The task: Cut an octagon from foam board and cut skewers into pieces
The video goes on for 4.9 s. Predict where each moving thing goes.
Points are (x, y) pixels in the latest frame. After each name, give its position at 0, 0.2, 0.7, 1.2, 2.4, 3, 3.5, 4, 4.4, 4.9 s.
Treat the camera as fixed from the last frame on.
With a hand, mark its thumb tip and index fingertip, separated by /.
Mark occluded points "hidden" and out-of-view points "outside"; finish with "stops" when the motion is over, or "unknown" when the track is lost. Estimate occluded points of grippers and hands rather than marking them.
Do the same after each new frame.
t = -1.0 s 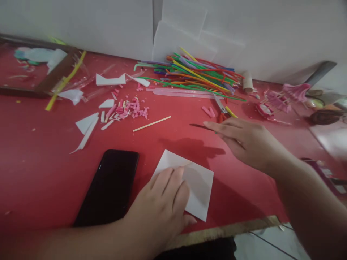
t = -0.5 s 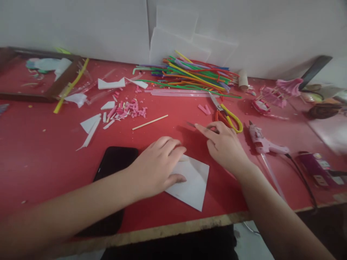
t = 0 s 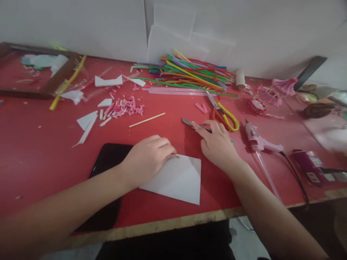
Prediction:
white foam board piece: (172, 177) (172, 176) (172, 176) (176, 168) (175, 129) (174, 120) (172, 119) (170, 118) (176, 144) (175, 165)
short wooden skewer piece: (176, 155) (176, 147) (176, 145) (187, 133) (207, 120) (206, 120) hidden hidden hidden (192, 133)
left hand: (175, 154)/(173, 156) (174, 146)/(174, 147) (174, 144)/(171, 141) (165, 188)/(177, 147) (152, 129)/(161, 114) (160, 132)/(152, 101) (162, 134)/(142, 91) (157, 128)/(141, 96) (157, 125)/(152, 109) (162, 141)/(166, 140)
right hand: (207, 139)/(193, 123) (207, 135)/(196, 123) (183, 146)/(178, 147) (195, 135)/(191, 135) (207, 122)/(207, 124) (207, 123)/(209, 123) (197, 132)/(193, 130) (198, 131)/(197, 134) (200, 129)/(200, 135) (193, 138)/(189, 141)

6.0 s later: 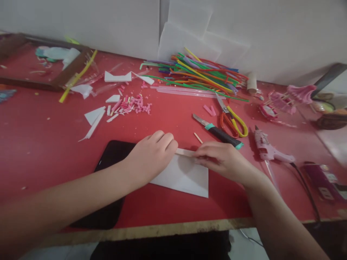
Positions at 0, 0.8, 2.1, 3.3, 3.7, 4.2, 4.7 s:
white foam board piece: (182, 172) (174, 171) stops
long wooden skewer: (185, 155) (191, 141) (180, 158) stops
left hand: (167, 148)/(167, 154) (182, 192)/(190, 182) (177, 191)/(181, 175) stops
right hand: (197, 163)/(192, 159) (210, 150)/(207, 151) (195, 162)/(195, 169) (196, 162)/(195, 168) (208, 161)/(205, 162) (208, 164)/(208, 168) (208, 164)/(208, 169)

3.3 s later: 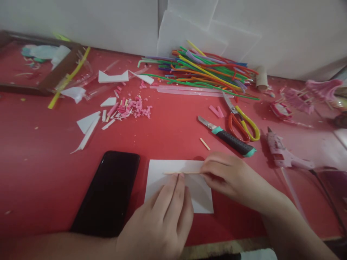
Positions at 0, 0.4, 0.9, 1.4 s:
right hand: (204, 174)/(203, 180) (218, 171)/(215, 174) (217, 174)/(218, 179) (217, 174)/(218, 180)

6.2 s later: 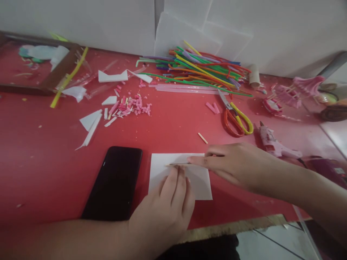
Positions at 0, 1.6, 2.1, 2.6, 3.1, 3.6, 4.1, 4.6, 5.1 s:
white foam board piece: (179, 176) (179, 176) (179, 176) (179, 176) (183, 172) (182, 159) (182, 159) (182, 151) (180, 149)
black and teal utility knife: (205, 162) hidden hidden hidden (224, 168) (244, 136) (228, 132) (232, 132) (229, 139)
long wooden skewer: (188, 165) (188, 165) (188, 165) (188, 165) (193, 163) (217, 117) (211, 112) (214, 113) (210, 130)
left hand: (185, 194)/(190, 180) (188, 193)/(190, 181) (184, 192)/(189, 181) (188, 194)/(189, 182) (187, 197)/(194, 185) (168, 177)/(178, 164) (171, 176)/(169, 148) (172, 178)/(177, 144) (164, 175)/(177, 142)

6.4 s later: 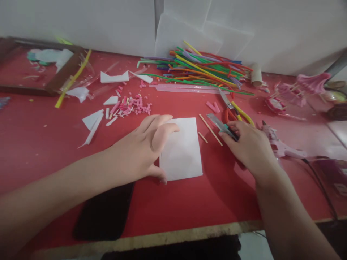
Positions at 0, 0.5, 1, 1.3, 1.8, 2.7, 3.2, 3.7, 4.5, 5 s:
white foam board piece: (180, 148) (176, 147) (173, 154) (174, 156) (180, 154) (172, 171) (175, 169) stops
black and teal utility knife: (230, 133) (219, 126) (219, 126) (219, 126) (227, 135) (224, 159) (224, 166) (223, 167) (222, 170) (222, 172)
left hand: (165, 179)/(177, 133) (165, 177)/(172, 131) (163, 175)/(165, 138) (174, 186)/(185, 150) (178, 172)/(184, 143) (190, 192)/(195, 168) (189, 190)/(192, 168) (192, 193)/(192, 166) stops
right hand: (222, 133)/(225, 128) (212, 136)/(213, 135) (214, 138)/(211, 142) (212, 141)/(211, 145) (218, 134)/(219, 132) (216, 158)/(198, 142) (216, 165)/(195, 152) (216, 167)/(196, 153) (218, 168)/(199, 158) (219, 170)/(197, 154)

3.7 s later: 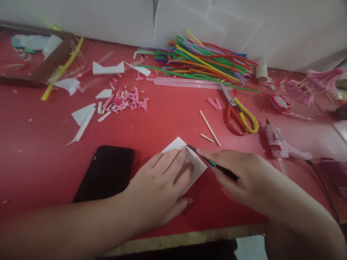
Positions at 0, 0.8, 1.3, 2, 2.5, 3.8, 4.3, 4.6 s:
white foam board piece: (171, 169) (171, 169) (171, 169) (183, 163) (187, 146) (178, 114) (178, 115) (177, 117)
black and teal utility knife: (223, 170) (222, 172) (222, 175) (229, 142) (223, 132) stops
left hand: (189, 195)/(190, 167) (189, 193)/(190, 166) (190, 193)/(190, 166) (180, 183)/(187, 145) (174, 165)/(199, 130) (159, 101)/(143, 73) (155, 98)/(147, 68) (154, 96)/(147, 70)
right hand: (215, 168)/(194, 153) (217, 169)/(197, 158) (218, 171)/(196, 154) (222, 139)/(218, 124) (218, 132)/(215, 143) (211, 146)/(213, 154) (203, 147)/(206, 157) (201, 148)/(205, 160)

